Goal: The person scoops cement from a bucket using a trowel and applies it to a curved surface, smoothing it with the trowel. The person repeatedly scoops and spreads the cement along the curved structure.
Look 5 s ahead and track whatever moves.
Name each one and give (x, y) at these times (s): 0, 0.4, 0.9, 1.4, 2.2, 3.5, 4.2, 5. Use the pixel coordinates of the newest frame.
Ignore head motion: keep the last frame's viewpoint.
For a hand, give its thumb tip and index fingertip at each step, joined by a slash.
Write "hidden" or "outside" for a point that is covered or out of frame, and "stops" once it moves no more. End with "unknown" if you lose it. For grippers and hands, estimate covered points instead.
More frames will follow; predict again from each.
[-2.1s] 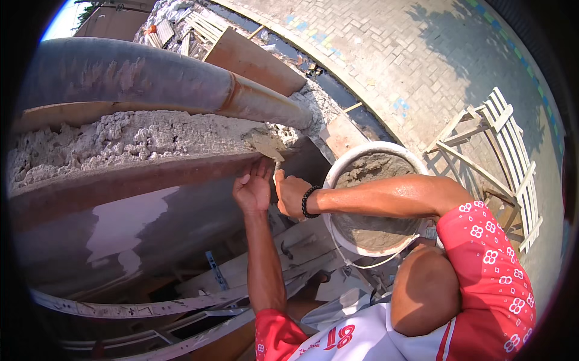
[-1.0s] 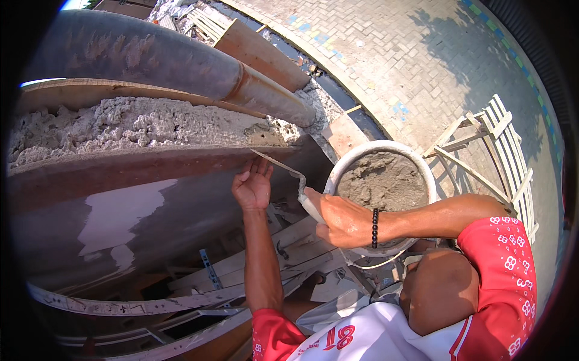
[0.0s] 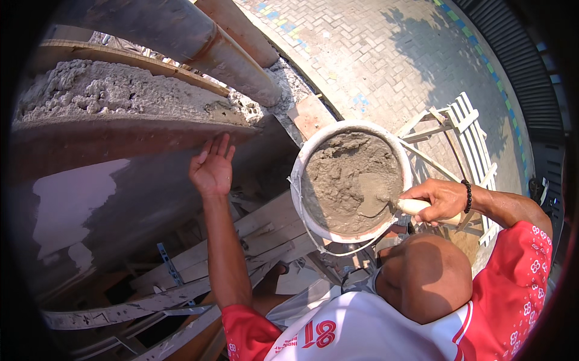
pointed steel trowel with pale wooden handle: (386, 199) (404, 199) (308, 145) (254, 124) (232, 146) (271, 139) (254, 128) (259, 131)
right hand: (420, 221)/(403, 212) (442, 223)/(422, 204) (352, 185)/(330, 165) (265, 167)/(263, 144) (254, 209)/(242, 168) (251, 150)/(254, 150) (246, 161)/(249, 149) (249, 161)/(259, 144)

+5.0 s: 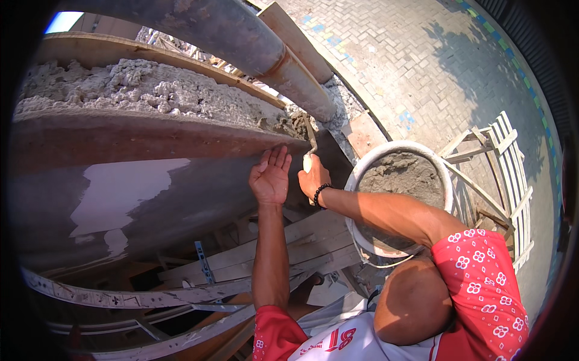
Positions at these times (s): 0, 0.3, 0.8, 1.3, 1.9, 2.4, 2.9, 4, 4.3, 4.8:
pointed steel trowel with pale wooden handle: (313, 144) (306, 141) (299, 143) (316, 169) (301, 139) (296, 140) (286, 150) (293, 144) (295, 152) (421, 162)
right hand: (301, 172)/(312, 156) (300, 165)/(306, 150) (299, 182)/(302, 165) (322, 216)/(325, 190) (297, 160)/(303, 150) (291, 179)/(298, 161) (294, 204)/(298, 182) (295, 188)/(300, 171) (306, 207)/(310, 185) (463, 203)/(443, 180)

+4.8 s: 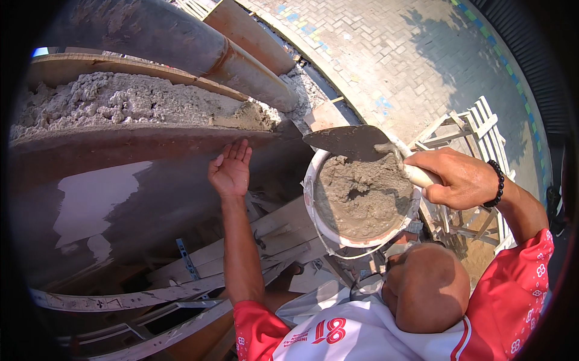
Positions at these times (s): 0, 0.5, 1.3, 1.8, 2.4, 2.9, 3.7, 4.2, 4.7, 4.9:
pointed steel trowel with pale wooden handle: (380, 149) (400, 188) (377, 178) (275, 135) (252, 139) (273, 169) (274, 166) (442, 179) (389, 190) (403, 196)
right hand: (429, 192)/(407, 167) (427, 209)/(431, 202) (424, 214)/(399, 194) (276, 167)/(276, 160) (258, 183)/(263, 166) (294, 220)/(289, 184) (287, 215)/(285, 187) (477, 218)/(473, 216) (419, 216)/(402, 209) (441, 226)/(418, 214)

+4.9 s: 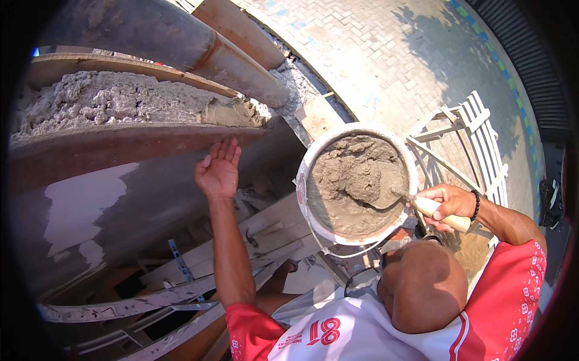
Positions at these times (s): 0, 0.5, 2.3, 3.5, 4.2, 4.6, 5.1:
pointed steel trowel with pale wooden handle: (396, 192) (308, 147) (217, 133) (245, 153) (209, 135) (224, 161) (213, 126)
left hand: (206, 156)/(220, 140) (194, 140)/(218, 138) (200, 136)/(220, 132) (198, 137)/(220, 134) (195, 139)/(216, 138) (200, 142)/(215, 138) (195, 139)/(215, 135)
right hand: (436, 221)/(412, 209) (351, 185)/(323, 168) (229, 186)/(226, 154) (253, 209)/(252, 170) (224, 196)/(220, 158) (249, 222)/(238, 180) (217, 166)/(217, 150)

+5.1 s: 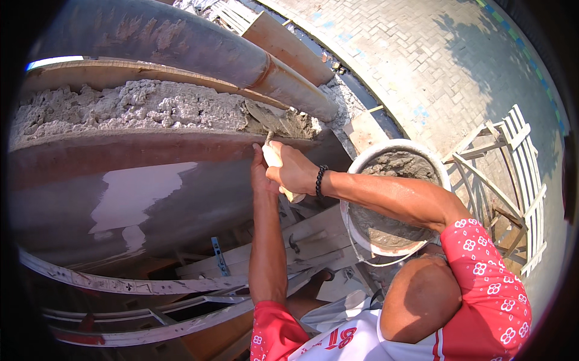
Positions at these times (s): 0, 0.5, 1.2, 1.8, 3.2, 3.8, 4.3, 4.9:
pointed steel trowel with pale wooden handle: (270, 135) (277, 157) (281, 140) (257, 156) (279, 180) (294, 153) (299, 144) (321, 170)
right hand: (271, 172)/(271, 157) (296, 216)/(289, 177) (277, 178)/(278, 168) (276, 220)/(271, 185) (295, 242)/(287, 194) (290, 199)/(297, 169) (290, 183)/(296, 161) (340, 239)/(330, 199)

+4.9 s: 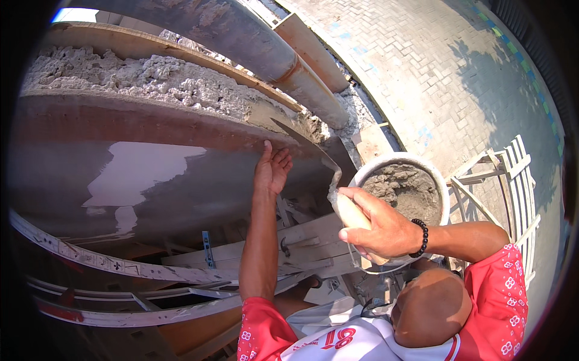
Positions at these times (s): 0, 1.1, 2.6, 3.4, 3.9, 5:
pointed steel trowel with pale wooden handle: (335, 170) (434, 205) (295, 123) (272, 146) (308, 157) (263, 130)
left hand: (264, 142)/(278, 147) (351, 191)/(353, 180) (264, 145)/(233, 123) (247, 149)/(234, 126) stops
right hand: (346, 238)/(338, 199) (455, 216)/(461, 210) (304, 165)/(301, 137) (284, 201)/(280, 164) (314, 212)/(314, 173) (264, 184)/(269, 145)

